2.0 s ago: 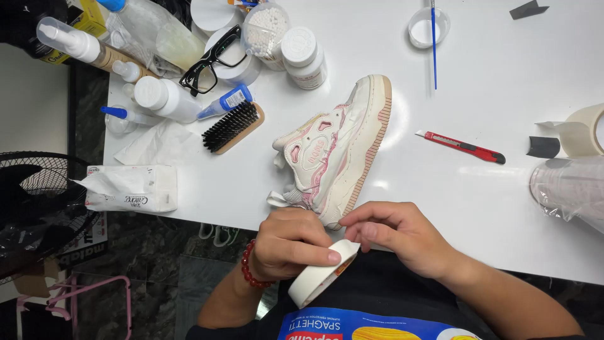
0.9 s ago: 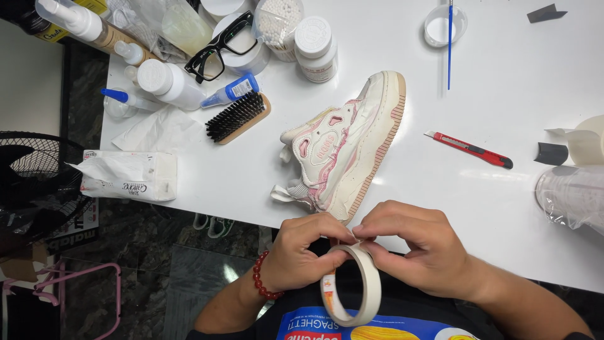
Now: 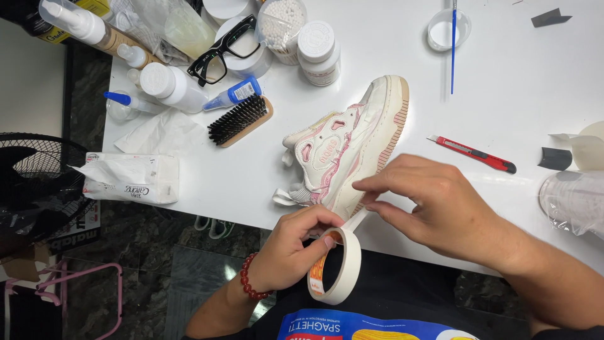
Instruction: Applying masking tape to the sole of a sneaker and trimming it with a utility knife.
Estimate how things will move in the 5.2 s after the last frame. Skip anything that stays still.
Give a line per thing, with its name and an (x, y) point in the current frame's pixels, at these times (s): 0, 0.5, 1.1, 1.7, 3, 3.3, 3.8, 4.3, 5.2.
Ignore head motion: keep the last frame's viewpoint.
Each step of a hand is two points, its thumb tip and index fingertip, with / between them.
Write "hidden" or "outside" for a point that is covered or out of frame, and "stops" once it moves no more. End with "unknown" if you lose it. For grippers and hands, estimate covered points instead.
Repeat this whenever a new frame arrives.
roll of white masking tape: (335, 266) (368, 247) (370, 234) (344, 258) (352, 256) (352, 256) (349, 256) (348, 254) (344, 251)
white and pink sneaker: (351, 149) (351, 149) (351, 149) (351, 149) (366, 150) stops
left hand: (333, 241)/(345, 227) (356, 206)/(362, 179) (344, 197)/(354, 198) (350, 175)/(355, 167) (359, 152)/(356, 138) (359, 148)/(356, 142) (356, 156)/(358, 149) (356, 159)/(360, 153) (356, 162)/(360, 152)
right hand: (375, 208)/(357, 181) (353, 192)/(337, 171) (376, 262)/(376, 214) (350, 269)/(342, 236) (353, 265)/(357, 250) (349, 268)/(355, 255) (347, 268)/(353, 261) (344, 274)/(351, 267) (342, 272)/(348, 267)

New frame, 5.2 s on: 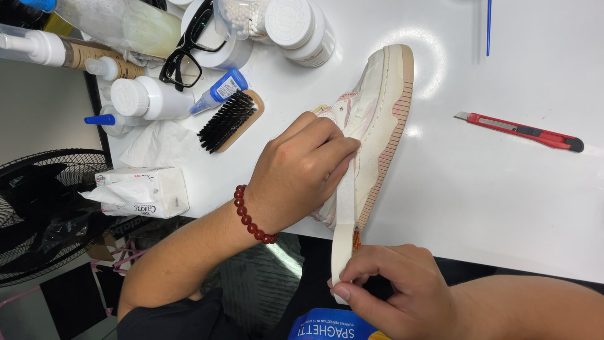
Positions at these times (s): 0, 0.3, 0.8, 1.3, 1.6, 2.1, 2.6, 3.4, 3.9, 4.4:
left hand: (352, 157)/(355, 146) (353, 154)/(356, 147) (351, 148)/(356, 143) (354, 146)/(345, 124) (348, 148)/(345, 130) (350, 157)/(351, 146) (353, 154)/(347, 129) (346, 153)/(336, 139) (346, 153)/(336, 149) (352, 150)/(342, 146)
right hand: (342, 287)/(348, 282) (338, 291)/(348, 286) (337, 297)/(347, 288) (338, 293)/(345, 288) (339, 296)/(348, 289) (343, 296)/(357, 292) (341, 291)/(352, 287) (341, 294)/(350, 292) (337, 292)/(345, 289) (338, 287)/(345, 285)

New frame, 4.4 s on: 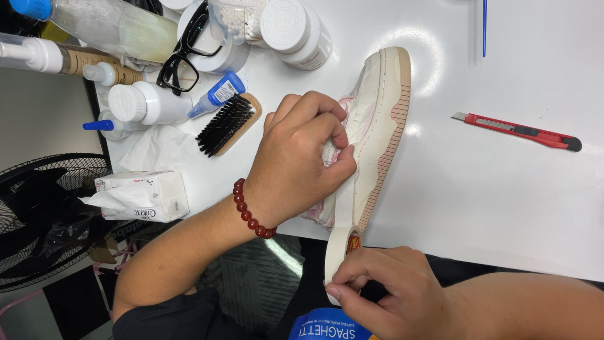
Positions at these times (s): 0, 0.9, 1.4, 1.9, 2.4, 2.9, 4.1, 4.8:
left hand: (348, 151)/(337, 147) (351, 154)/(345, 133) (344, 163)/(346, 148) (351, 152)/(343, 128) (350, 168)/(344, 134) (347, 157)/(341, 124) (352, 164)/(353, 104) (350, 165)/(352, 109)
right hand: (336, 287)/(342, 286) (336, 288)/(343, 284) (334, 292)/(345, 289) (334, 290)/(344, 287) (337, 292)/(344, 287) (334, 296)/(343, 289) (347, 308)/(357, 293) (341, 306)/(351, 289)

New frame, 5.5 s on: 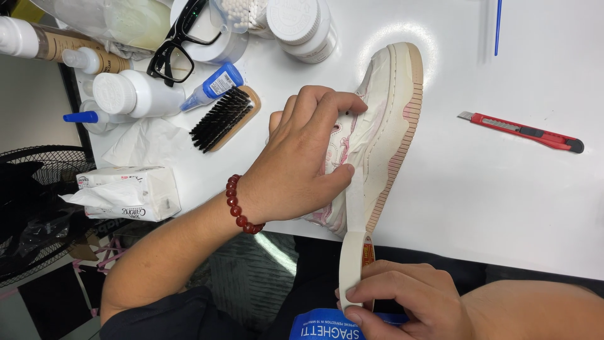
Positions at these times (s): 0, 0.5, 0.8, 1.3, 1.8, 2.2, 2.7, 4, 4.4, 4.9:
left hand: (347, 169)/(360, 105) (348, 172)/(355, 106) (353, 173)/(358, 103) (354, 173)/(359, 94) (352, 172)/(355, 96) (354, 169)/(357, 94) (355, 174)/(360, 88) (350, 172)/(363, 87) (355, 172)/(366, 87) (359, 171)/(371, 86)
right hand: (348, 310)/(358, 295) (356, 310)/(364, 293) (354, 309)/(360, 291) (351, 304)/(356, 290) (354, 310)/(360, 294) (356, 306)/(360, 291) (354, 300)/(355, 286) (361, 308)/(366, 289) (358, 305)/(364, 289) (355, 301)/(358, 286)

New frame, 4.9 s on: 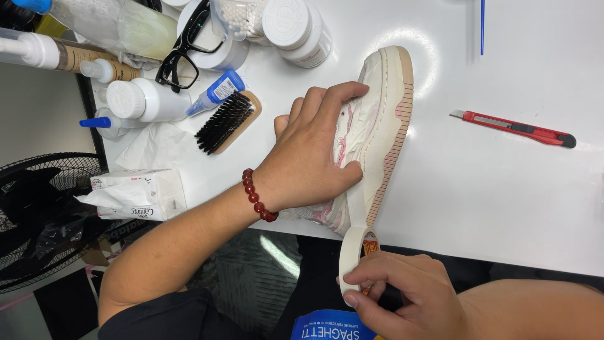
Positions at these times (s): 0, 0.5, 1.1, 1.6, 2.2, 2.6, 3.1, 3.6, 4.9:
left hand: (354, 169)/(363, 88) (356, 169)/(359, 91) (358, 157)/(357, 98) (356, 141)/(353, 99) (358, 150)/(356, 82) (344, 165)/(360, 87) (351, 170)/(362, 94) (349, 161)/(354, 95) (346, 170)/(353, 94)

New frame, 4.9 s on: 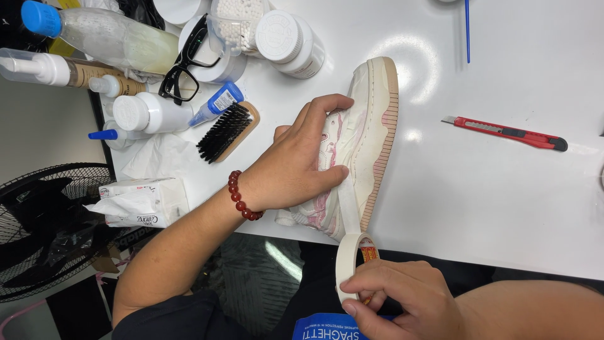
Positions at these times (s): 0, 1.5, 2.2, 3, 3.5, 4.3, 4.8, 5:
roll of white masking tape: (357, 272) (352, 271) (349, 270) (351, 270) (348, 272) stops
left hand: (341, 175)/(346, 102) (343, 192)/(355, 106) (341, 198)/(360, 107) (340, 185)/(355, 105) (334, 182)/(339, 162) (349, 286)/(346, 224) (349, 295)/(356, 228) (342, 291)/(358, 229)
right hand: (349, 302)/(351, 290) (344, 299)/(346, 286) (346, 298)/(346, 285) (347, 301)/(346, 285) (355, 294)/(349, 282) (366, 283)/(358, 266) (359, 210)/(351, 183) (359, 207)/(353, 181)

